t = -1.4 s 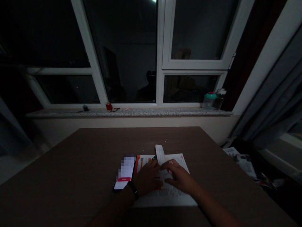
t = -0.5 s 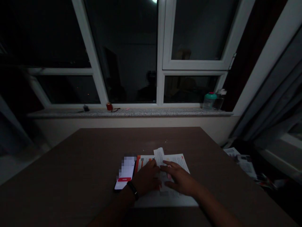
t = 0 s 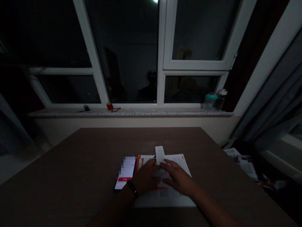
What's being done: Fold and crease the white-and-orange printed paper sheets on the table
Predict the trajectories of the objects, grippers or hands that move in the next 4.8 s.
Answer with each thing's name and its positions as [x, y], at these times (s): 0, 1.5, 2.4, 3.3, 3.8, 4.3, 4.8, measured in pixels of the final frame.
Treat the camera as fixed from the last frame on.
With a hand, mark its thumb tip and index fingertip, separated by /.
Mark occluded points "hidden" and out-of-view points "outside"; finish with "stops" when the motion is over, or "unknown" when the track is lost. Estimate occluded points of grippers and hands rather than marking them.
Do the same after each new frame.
left hand: [158, 180]/[163, 170] [161, 184]/[164, 170] [158, 183]/[163, 169] [157, 183]/[161, 169] [158, 184]/[161, 169] [160, 186]/[161, 168] [162, 187]/[161, 168]
right hand: [166, 181]/[160, 165] [170, 183]/[163, 166] [170, 184]/[163, 167] [171, 183]/[164, 167] [172, 186]/[164, 167] [172, 186]/[164, 167] [171, 183]/[164, 164]

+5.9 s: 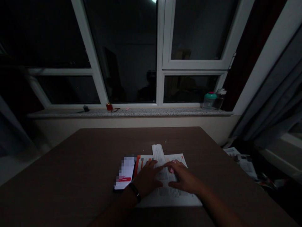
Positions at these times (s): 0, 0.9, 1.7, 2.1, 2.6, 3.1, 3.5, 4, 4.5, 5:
small pink eraser-like block: [172, 170] [171, 164] [171, 171] [172, 169] [169, 172] [169, 167] [170, 166] [168, 171] [170, 168] [170, 167]
left hand: [161, 187]/[163, 167] [160, 186]/[165, 172] [159, 187]/[165, 172] [158, 188]/[165, 174] [163, 189]/[163, 179] stops
right hand: [171, 185]/[165, 168] [169, 171]/[166, 161] [170, 183]/[165, 169] [172, 171]/[165, 166] [169, 177]/[166, 171] [169, 170]/[166, 165] [170, 170]/[166, 163] [169, 176]/[166, 169] [171, 168]/[171, 168] [171, 168]/[171, 168]

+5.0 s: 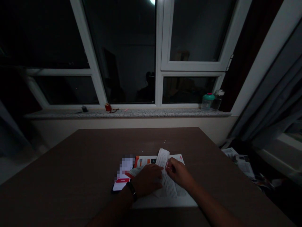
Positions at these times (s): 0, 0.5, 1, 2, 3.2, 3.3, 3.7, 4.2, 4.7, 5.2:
small pink eraser-like block: [168, 168] hidden hidden hidden hidden hidden [173, 166] [172, 174] stops
left hand: [161, 189]/[162, 180] [161, 190]/[160, 186] [162, 189]/[163, 181] [161, 192]/[165, 181] [161, 191]/[167, 178] [160, 190]/[166, 178] [150, 181]/[163, 179] [150, 179]/[162, 176] [158, 174]/[157, 177] [157, 171]/[157, 176]
right hand: [170, 169]/[170, 169] [168, 179]/[168, 182] [171, 168]/[170, 170] [173, 166]/[173, 169] [174, 163]/[174, 165] [175, 163]/[174, 164] [174, 167]/[170, 168] [169, 177]/[168, 177] [169, 174]/[170, 176] [167, 173]/[169, 175]

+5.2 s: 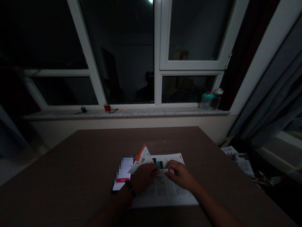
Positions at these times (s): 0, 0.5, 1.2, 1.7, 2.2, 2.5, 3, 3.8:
white-and-orange printed paper sheet: [155, 177] [155, 177] [156, 180] [156, 180] [157, 180] [159, 182] stops
small pink eraser-like block: [172, 172] hidden hidden hidden [172, 167] [175, 165] [181, 162] [179, 162]
left hand: [157, 170]/[157, 175] [158, 175]/[160, 173] [156, 174]/[160, 168] [154, 174]/[156, 160] [155, 174]/[160, 159] [160, 178]/[166, 161] [162, 177]/[165, 167] [162, 195]/[166, 175]
right hand: [167, 173]/[169, 174] [176, 170]/[172, 172] [167, 176]/[165, 170] [168, 174]/[167, 167] [172, 170]/[167, 166] [170, 162]/[171, 166] [177, 161]/[179, 164] [176, 162]/[176, 161]

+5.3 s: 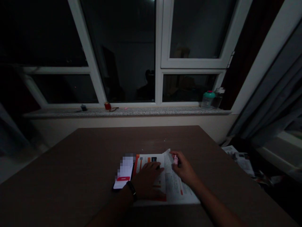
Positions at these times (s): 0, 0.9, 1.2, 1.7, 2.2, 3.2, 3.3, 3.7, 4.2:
small pink eraser-like block: [176, 160] [166, 167] [168, 169] [168, 170] [168, 170] [169, 166] [171, 164] [173, 161] [170, 164]
left hand: [165, 201]/[165, 170] [159, 174]/[161, 158] [157, 179]/[162, 167] [158, 191]/[162, 169] [158, 190]/[162, 170] [160, 191]/[164, 170] [159, 192]/[163, 170] [157, 195]/[163, 172] [156, 194]/[163, 173]
right hand: [175, 165]/[171, 154] [167, 180]/[161, 162] [165, 179]/[162, 164] [165, 181]/[163, 162] [165, 181]/[163, 162] [168, 170]/[164, 160] [171, 166]/[165, 159] [173, 165]/[170, 158] [170, 168]/[167, 161]

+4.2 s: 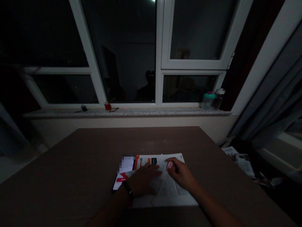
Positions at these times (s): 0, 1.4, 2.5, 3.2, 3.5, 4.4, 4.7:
small pink eraser-like block: [170, 165] [174, 159] [167, 168] [163, 177] [163, 181] [167, 172] [175, 162]
left hand: [156, 196]/[163, 174] [156, 194]/[162, 172] [157, 190]/[161, 168] [157, 181]/[159, 164] [159, 188]/[159, 165] [160, 196]/[161, 175] [160, 195]/[161, 178]
right hand: [170, 169]/[167, 162] [174, 162]/[172, 155] [167, 174]/[165, 166] [164, 185]/[162, 176] [165, 189]/[163, 180] [168, 177]/[166, 170] [173, 165]/[174, 161]

